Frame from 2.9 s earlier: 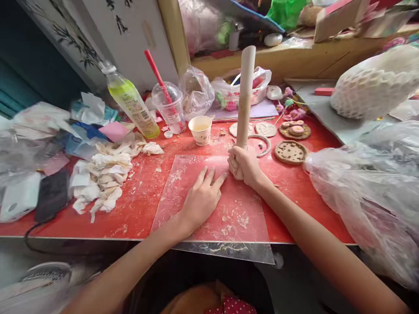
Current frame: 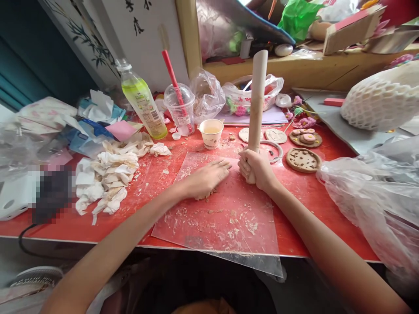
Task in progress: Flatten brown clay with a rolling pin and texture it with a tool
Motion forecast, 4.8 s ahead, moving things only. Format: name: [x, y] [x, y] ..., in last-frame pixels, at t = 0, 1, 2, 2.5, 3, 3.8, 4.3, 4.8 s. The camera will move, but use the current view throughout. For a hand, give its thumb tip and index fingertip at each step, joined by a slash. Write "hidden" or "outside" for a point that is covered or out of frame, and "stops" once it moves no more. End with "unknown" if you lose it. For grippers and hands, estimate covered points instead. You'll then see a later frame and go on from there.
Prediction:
left hand: [225, 172]/[231, 163] [224, 176]/[209, 200] [231, 197]/[235, 179] [209, 156]/[226, 153] [241, 181]/[224, 209] [229, 182]/[239, 172] [227, 201]/[237, 189] [262, 192]/[240, 217]

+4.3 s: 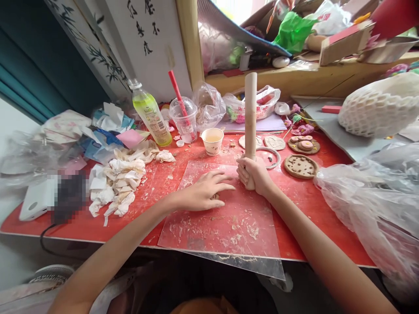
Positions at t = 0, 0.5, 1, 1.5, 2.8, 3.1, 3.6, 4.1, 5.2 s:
wooden rolling pin: [251, 130] [251, 129] [249, 130] [251, 128] [249, 129] [250, 129] [252, 130] [251, 129] [258, 135]
lump of brown clay: [214, 196] [215, 195] [215, 194] [214, 195] [222, 201] [223, 203] hidden hidden hidden
left hand: [226, 205]/[237, 194] [259, 197]/[239, 220] [218, 177]/[218, 171] [232, 172]/[220, 199] [244, 187]/[228, 214] [246, 192]/[241, 204] [243, 196]/[251, 173] [228, 237]/[236, 202] [207, 221]/[217, 192]
right hand: [237, 161]/[248, 170] [238, 161]/[247, 168] [238, 161]/[249, 170] [237, 161]/[248, 171] [237, 161]/[249, 171] [238, 161]/[248, 171] [240, 161]/[246, 168] [238, 160]/[249, 171] [244, 155]/[252, 162]

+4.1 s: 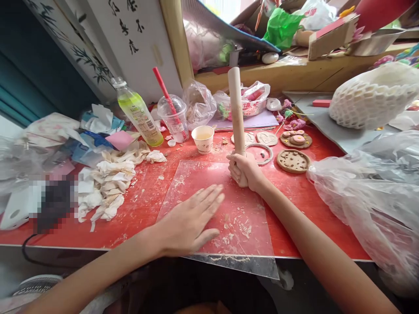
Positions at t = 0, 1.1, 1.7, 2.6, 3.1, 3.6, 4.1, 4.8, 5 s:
wooden rolling pin: [238, 126] [245, 131] [248, 131] [246, 133] stops
lump of brown clay: hidden hidden [188, 179] [185, 178] [195, 157] [179, 171] [183, 161] [169, 177] [170, 178]
left hand: [218, 237]/[226, 200] [197, 222]/[206, 192] [199, 164]/[195, 185] [198, 159]/[187, 174] [191, 149]/[204, 152] [181, 151]/[183, 166] [182, 154]/[185, 152] [170, 152]/[167, 171] [173, 155]/[166, 173]
right hand: [227, 158]/[238, 168] [233, 153]/[241, 159] [234, 153]/[244, 162] stops

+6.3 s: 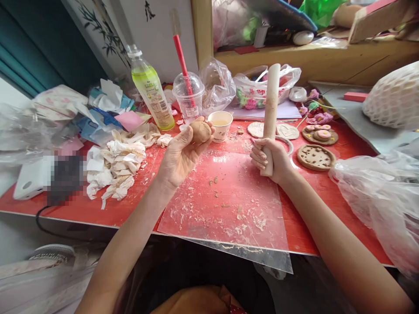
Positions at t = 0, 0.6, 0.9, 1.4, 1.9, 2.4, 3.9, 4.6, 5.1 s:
lump of brown clay: [200, 133] [172, 154] [181, 139] [174, 153] [185, 140] [180, 147] [183, 136] [168, 149] [185, 132]
left hand: [191, 125]/[199, 114] [175, 131]/[166, 152] [176, 127]/[181, 119] [172, 124]/[176, 151] [181, 122]/[190, 125] [180, 122]/[181, 133] [177, 127]/[183, 126] [161, 122]/[167, 145] [179, 123]/[189, 119]

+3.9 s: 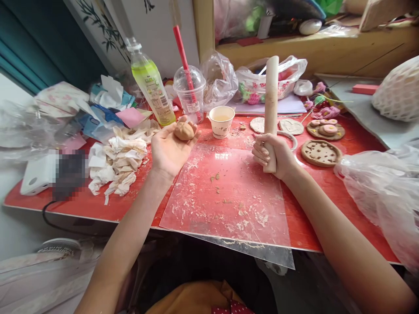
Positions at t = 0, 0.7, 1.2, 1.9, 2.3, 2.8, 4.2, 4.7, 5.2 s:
wooden rolling pin: [270, 114] [270, 114] [269, 115] [269, 115] [268, 115] [269, 115] [261, 127] [282, 117] [281, 120]
lump of brown clay: [184, 131] [168, 145] [186, 127] [175, 151] [177, 136] [177, 150] [219, 177] [222, 181] [221, 178]
left hand: [177, 122]/[184, 120] [162, 117]/[167, 140] [180, 118]/[189, 114] [177, 124]/[171, 146] [171, 113]/[187, 125] [176, 119]/[174, 149] [191, 168]/[197, 158] [249, 140]/[258, 152] [234, 123]/[233, 117]
right hand: [255, 139]/[269, 145] [256, 140]/[270, 145] [255, 139]/[268, 144] [255, 139]/[269, 145] [255, 139]/[268, 146] [256, 140]/[268, 145] [246, 145]/[254, 155] [263, 134]/[264, 147] [264, 132]/[267, 143]

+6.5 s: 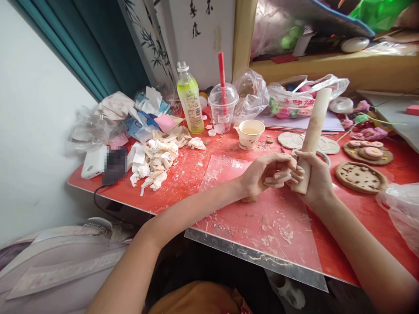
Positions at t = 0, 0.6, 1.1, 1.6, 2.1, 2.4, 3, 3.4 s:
wooden rolling pin: [311, 141] [250, 186] [253, 183] [251, 186] [248, 192] [252, 182] [302, 145] [268, 178]
left hand: [294, 158]/[294, 171] [240, 159]/[236, 150] [237, 165]/[233, 150] [238, 169]/[237, 150] [239, 180]/[241, 155] [241, 170]/[239, 157] [232, 197]/[253, 188] [251, 218]/[239, 186]
right hand: [293, 154]/[300, 163] [259, 198]/[263, 180] [266, 186]/[275, 153] [266, 186]/[275, 154] [265, 196]/[276, 162] [265, 182]/[277, 150] [312, 193]/[308, 186] [298, 204]/[298, 190]

